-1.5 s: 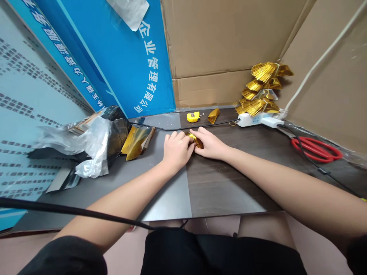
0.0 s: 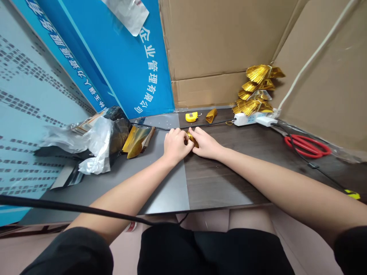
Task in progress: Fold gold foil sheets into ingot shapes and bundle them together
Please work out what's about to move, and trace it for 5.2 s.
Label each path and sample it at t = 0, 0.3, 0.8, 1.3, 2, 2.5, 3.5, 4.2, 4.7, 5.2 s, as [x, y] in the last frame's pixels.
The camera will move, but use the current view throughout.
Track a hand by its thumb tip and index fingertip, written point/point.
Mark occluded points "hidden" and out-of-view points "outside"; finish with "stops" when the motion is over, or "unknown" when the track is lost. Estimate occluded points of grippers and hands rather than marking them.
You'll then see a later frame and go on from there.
right hand: [191, 146]/[185, 134] [190, 146]/[186, 132] [190, 146]/[185, 129] [189, 145]/[189, 124] [188, 142]/[187, 124] [190, 144]/[186, 126] [188, 134]/[185, 131] [185, 136]/[182, 136] [187, 134]/[183, 130] [191, 142]/[190, 126]

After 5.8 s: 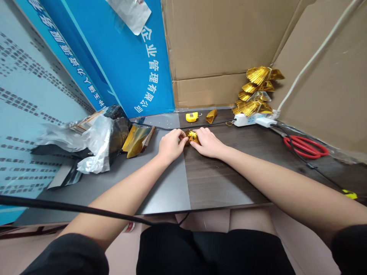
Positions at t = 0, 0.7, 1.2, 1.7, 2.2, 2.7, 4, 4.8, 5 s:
left hand: [185, 138]/[184, 139] [186, 138]/[187, 140] [191, 144]/[187, 129] [193, 144]/[190, 138] [193, 143]/[189, 140] [193, 144]/[188, 134] [191, 144]/[186, 130] stops

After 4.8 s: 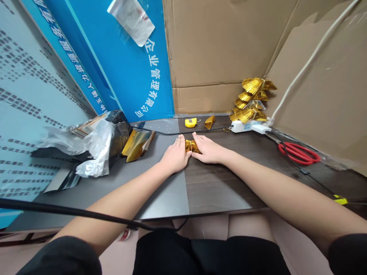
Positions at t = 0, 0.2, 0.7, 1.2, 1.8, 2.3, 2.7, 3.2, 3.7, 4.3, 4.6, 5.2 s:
pleated bundle of gold foil ingots: [191, 146] [191, 146] [192, 147] [193, 145] [199, 132] [196, 141] [196, 141] [188, 140] stops
left hand: [190, 152]/[183, 136] [189, 152]/[184, 136] [190, 154]/[184, 137] [191, 152]/[187, 145] [191, 148]/[183, 128] [190, 144]/[187, 131] [192, 144]/[188, 135] [193, 144]/[188, 134] [194, 144]/[188, 137] [194, 145]/[188, 137] stops
right hand: [190, 153]/[191, 135] [189, 153]/[190, 135] [194, 155]/[190, 140] [196, 153]/[192, 143] [194, 140]/[195, 125] [198, 146]/[190, 138] [200, 145]/[192, 137] [194, 137]/[191, 133] [188, 146]/[184, 136] stops

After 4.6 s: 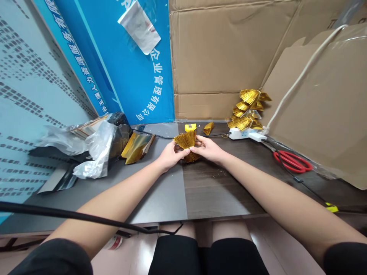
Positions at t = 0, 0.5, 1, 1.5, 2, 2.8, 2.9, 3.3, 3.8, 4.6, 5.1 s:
pleated bundle of gold foil ingots: [188, 146] [188, 146] [189, 147] [191, 146] [192, 153] [196, 151] [196, 151] [195, 151] [214, 140] [213, 140] [221, 141]
gold foil sheet with white back: hidden hidden hidden hidden hidden hidden hidden hidden hidden [140, 149] [192, 148]
left hand: [194, 150]/[189, 142] [195, 151]/[190, 142] [193, 153]/[187, 144] [192, 149]/[187, 140] [179, 138]/[181, 136] [194, 157]/[191, 142] [194, 157]/[191, 143] [194, 157]/[192, 148] [189, 153]/[188, 142] [142, 146]/[142, 139] [184, 144]/[179, 132]
right hand: [188, 149]/[185, 139] [187, 149]/[185, 140] [187, 149]/[185, 141] [188, 157]/[185, 140] [195, 162]/[189, 138] [194, 162]/[191, 145] [195, 159]/[192, 148] [197, 156]/[196, 152] [219, 144]/[215, 135] [214, 141]/[206, 129] [201, 143]/[191, 130]

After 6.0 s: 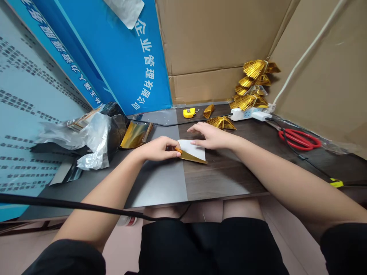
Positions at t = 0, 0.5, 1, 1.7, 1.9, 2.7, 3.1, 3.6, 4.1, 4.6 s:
gold foil sheet with white back: [192, 151] [188, 149] [187, 156] [184, 159] [184, 159] [183, 158] [183, 158] [183, 159] [184, 159] [187, 159]
left hand: [182, 154]/[178, 156] [181, 150]/[180, 144] [172, 146]/[176, 141] [168, 159]/[166, 159] [167, 158]/[166, 159] [165, 158]/[165, 159] [165, 157]/[166, 158] [173, 155]/[170, 153] stops
right hand: [191, 144]/[189, 137] [190, 149]/[197, 151] [189, 155]/[195, 156] [189, 158]/[190, 156] [188, 157]/[187, 156] [188, 156]/[186, 156] [189, 156]/[186, 156] [189, 156]/[187, 156] [189, 156]/[186, 156] [192, 157]/[189, 155]

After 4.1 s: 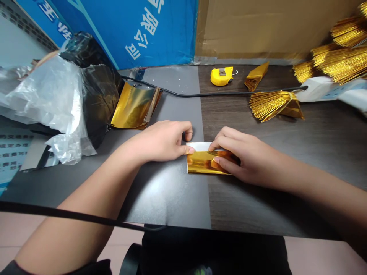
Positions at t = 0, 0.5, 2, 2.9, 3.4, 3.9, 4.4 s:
gold foil sheet with white back: [208, 159] [212, 159] [207, 159] [211, 164] [214, 163] stops
left hand: [192, 151]/[187, 143] [190, 149]/[186, 143] [193, 149]/[202, 146] [208, 162]/[207, 159] [207, 163]/[210, 161] [208, 169]/[210, 165] [206, 172]/[209, 166]
right hand: [217, 157]/[212, 155] [220, 157]/[216, 152] [198, 186]/[199, 161] [224, 180]/[211, 174] [221, 167]/[221, 168] [219, 170]/[222, 170] [218, 171]/[224, 170]

